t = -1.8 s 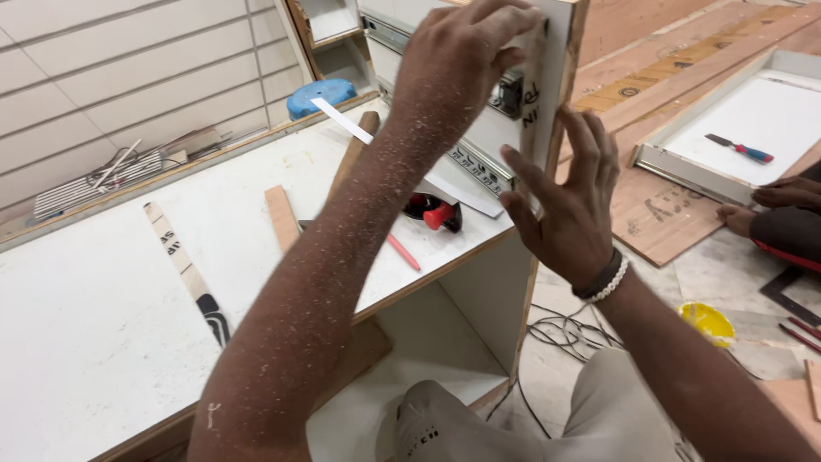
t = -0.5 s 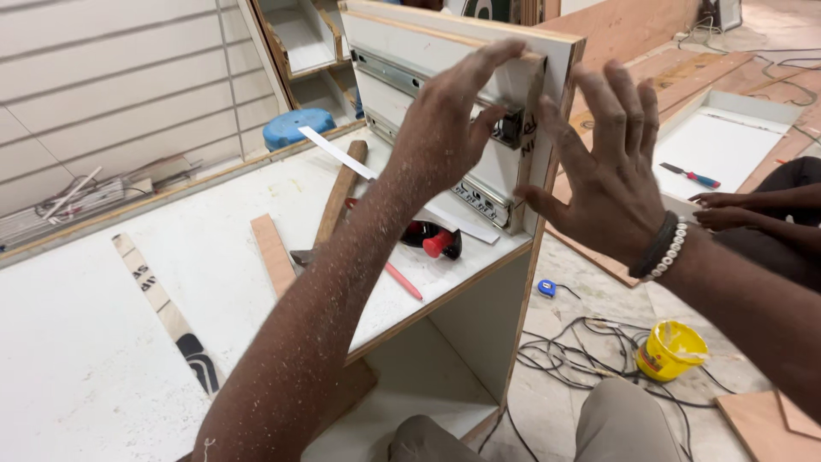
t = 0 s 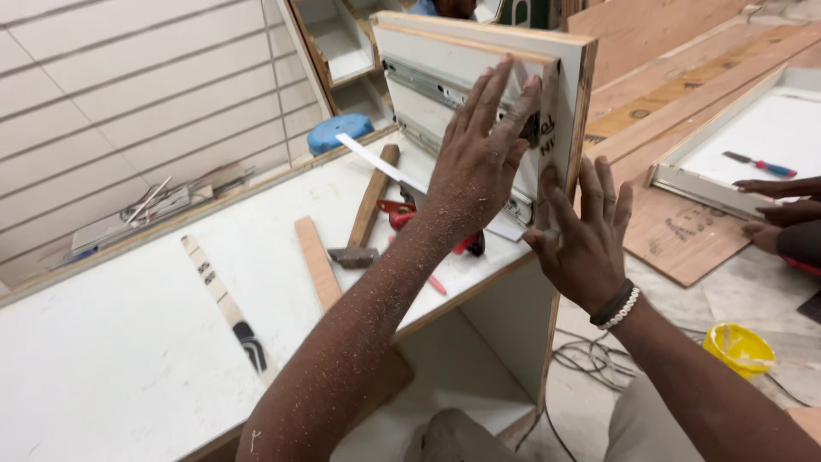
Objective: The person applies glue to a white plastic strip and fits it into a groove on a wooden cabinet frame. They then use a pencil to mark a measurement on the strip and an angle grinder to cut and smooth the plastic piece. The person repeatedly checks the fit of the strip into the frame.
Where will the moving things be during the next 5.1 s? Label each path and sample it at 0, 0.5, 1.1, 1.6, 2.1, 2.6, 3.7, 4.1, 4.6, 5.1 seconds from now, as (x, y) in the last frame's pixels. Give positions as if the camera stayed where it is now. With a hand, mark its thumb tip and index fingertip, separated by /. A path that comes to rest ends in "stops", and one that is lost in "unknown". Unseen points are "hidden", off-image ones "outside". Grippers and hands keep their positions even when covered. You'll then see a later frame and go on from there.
white plastic strip with printed backing: (410, 182) (410, 182) (410, 182) (410, 182) (415, 259) (394, 281) (198, 134) (408, 208) (400, 126) (393, 128)
left hand: (523, 142)/(527, 80) (502, 361)/(462, 288) outside/(429, 403) outside/(392, 422) outside outside (532, 422)/(555, 399) (385, 248)/(346, 224) (419, 256)/(421, 260) (416, 256)/(410, 252)
right hand: (522, 233)/(546, 174) (519, 300)/(531, 272) outside/(509, 389) (502, 458)/(489, 374) (505, 395)/(514, 374) outside outside (626, 440)/(596, 435) (571, 411)/(551, 420) (604, 433)/(592, 445)

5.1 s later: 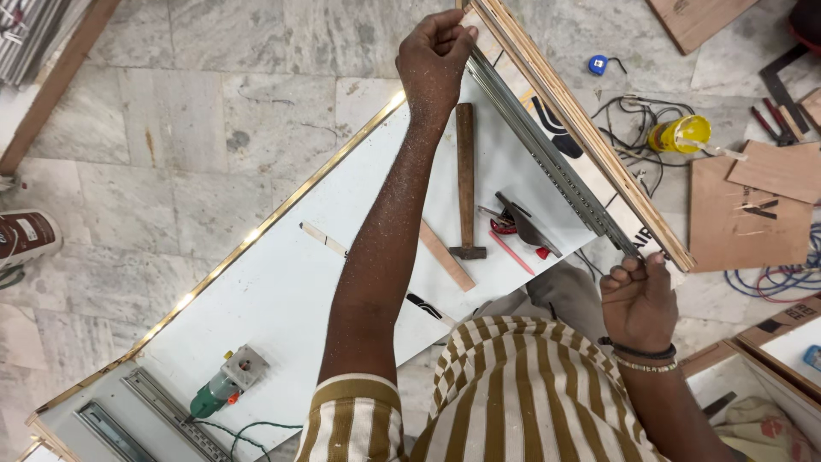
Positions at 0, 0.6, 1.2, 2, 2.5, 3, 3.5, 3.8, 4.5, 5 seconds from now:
white plastic strip with printed backing: (568, 145) (576, 159) (561, 142) (544, 97) (546, 85) (551, 86) (577, 195) (430, 181) (426, 234) (426, 234)
white plastic strip with printed backing: (341, 250) (341, 250) (341, 250) (341, 250) (341, 250) (341, 250) (341, 250) (337, 234) (345, 250) (355, 214)
left hand: (470, 33)/(455, 16) (471, 38)/(460, 26) (466, 25)/(456, 35) (480, 24)/(458, 3) (500, 63)/outside (499, 58)/outside (370, 149)/(366, 150) (375, 228)/(347, 240) (350, 260)/(345, 258) (343, 233)/(351, 215)
right hand: (661, 258)/(648, 265) (669, 270)/(644, 271) (583, 246)/(596, 228) (539, 124)/(531, 96) (539, 122)/(533, 93) (537, 124)/(534, 89) (521, 176)/(520, 166) (414, 215)/(404, 178) (561, 219)/(555, 207) (621, 253)/(626, 233)

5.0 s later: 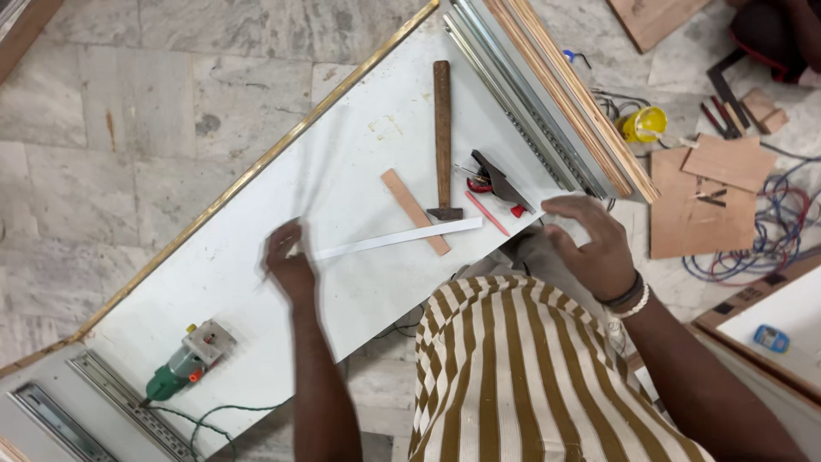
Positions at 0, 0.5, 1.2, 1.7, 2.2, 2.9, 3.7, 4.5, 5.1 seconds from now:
white plastic strip with printed backing: (303, 218) (472, 172) (511, 135) (475, 90) (460, 86) (456, 73) (456, 72) (435, 60) (463, 52)
left hand: (295, 242)/(301, 222) (514, 193)/(513, 179) (448, 90)/(421, 81) (410, 25)/(393, 11) (419, 30)/(389, 10) (425, 22)/(390, 19) (437, 38)/(407, 12) (416, 25)/outside (435, 32)/outside
right hand: (549, 228)/(549, 208) (572, 212)/(566, 197) (605, 215)/(606, 198) (546, 185)/(549, 155) (535, 186)/(540, 158) (495, 131)/(487, 99) (507, 125)/(496, 100) (491, 119)/(481, 95) (496, 128)/(489, 94)

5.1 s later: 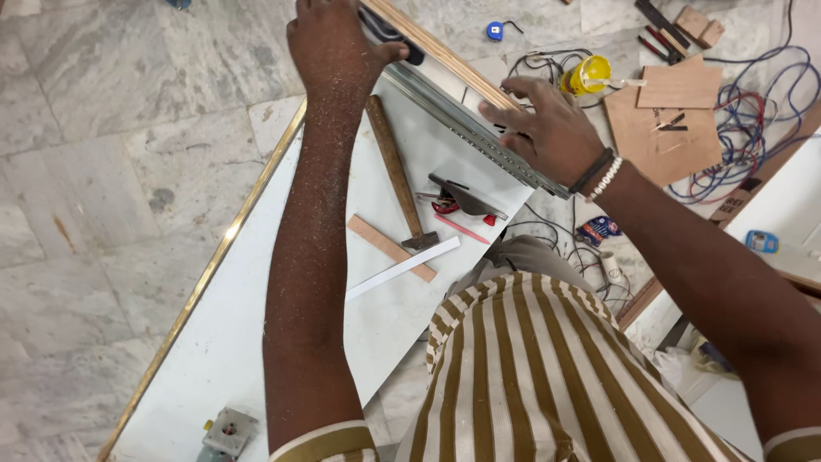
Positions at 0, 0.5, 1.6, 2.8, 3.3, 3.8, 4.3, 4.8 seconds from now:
white plastic strip with printed backing: (449, 85) (456, 79) (516, 75) (621, 103) (640, 118) (661, 133) (623, 97) hidden
pink pencil: (462, 230) (462, 230) (462, 230) (462, 230) (462, 230) (566, 216) (699, 265) (719, 172)
left hand: (408, 53)/(355, 10) (404, 45)/outside (446, 25)/outside (620, 98)/(577, 48) unknown
right hand: (499, 144)/(483, 109) (561, 179)/(560, 159) (628, 180)/(630, 166) outside (780, 318)/(789, 313) (532, 218)/(542, 213) (616, 246)/(611, 248) (662, 145)/(655, 135)

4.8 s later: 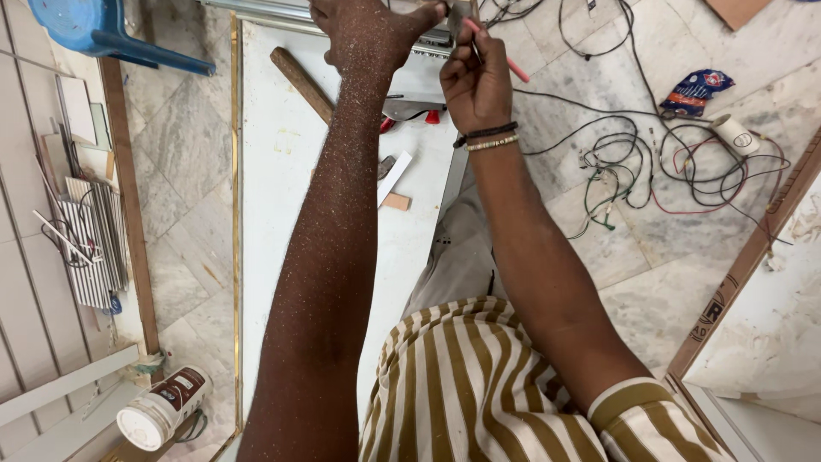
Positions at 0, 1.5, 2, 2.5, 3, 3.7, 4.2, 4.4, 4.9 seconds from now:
white plastic strip with printed backing: hidden (410, 11) (411, 9) outside outside outside outside outside outside
pink pencil: (495, 50) (456, 21) (449, 28) (440, 36) (453, 30) (460, 47) (462, 46) (461, 48) (458, 60)
left hand: (438, 17)/outside (435, 21)/outside (446, 20)/outside (440, 20)/outside outside outside stops
right hand: (484, 34)/(473, 28) (472, 27)/(459, 25) (479, 51)/(469, 60) (452, 51)/(444, 32) (441, 31)/(436, 17) (434, 42)/(430, 30) (434, 37)/(430, 26) (428, 41)/(420, 14) (433, 41)/(416, 14)

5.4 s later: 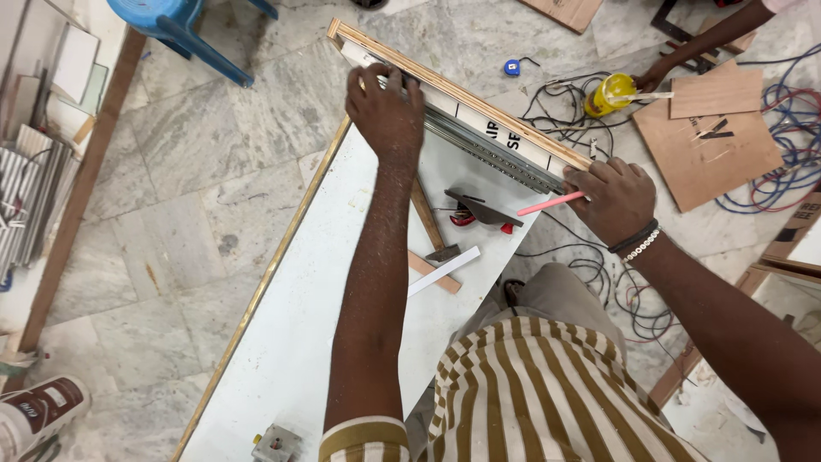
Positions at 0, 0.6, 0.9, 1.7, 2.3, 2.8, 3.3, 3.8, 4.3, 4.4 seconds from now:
white plastic strip with printed backing: (462, 117) (518, 78) (542, 70) (552, 65) (535, 52) (528, 50) (527, 51) (527, 47) (527, 38) (526, 38)
pink pencil: (552, 203) (608, 175) (597, 187) (534, 101) hidden hidden hidden hidden hidden hidden
left hand: (417, 86)/(391, 72) (538, 94)/(454, 41) (549, 67)/(466, 20) (554, 65)/(492, 48) (552, 62)/(492, 41) (551, 65)/(502, 48) (552, 64)/(501, 38) (564, 68)/(507, 46) (561, 58)/(517, 40) (566, 60)/(515, 42)
right hand: (565, 189)/(570, 175) (609, 163)/(619, 152) (574, 177)/(547, 188) (545, 103)/(529, 94) (542, 104)/(534, 89) (535, 104)/(530, 92) (543, 107)/(540, 96) (539, 108)/(542, 98) (534, 88)/(522, 78) (536, 92)/(519, 79)

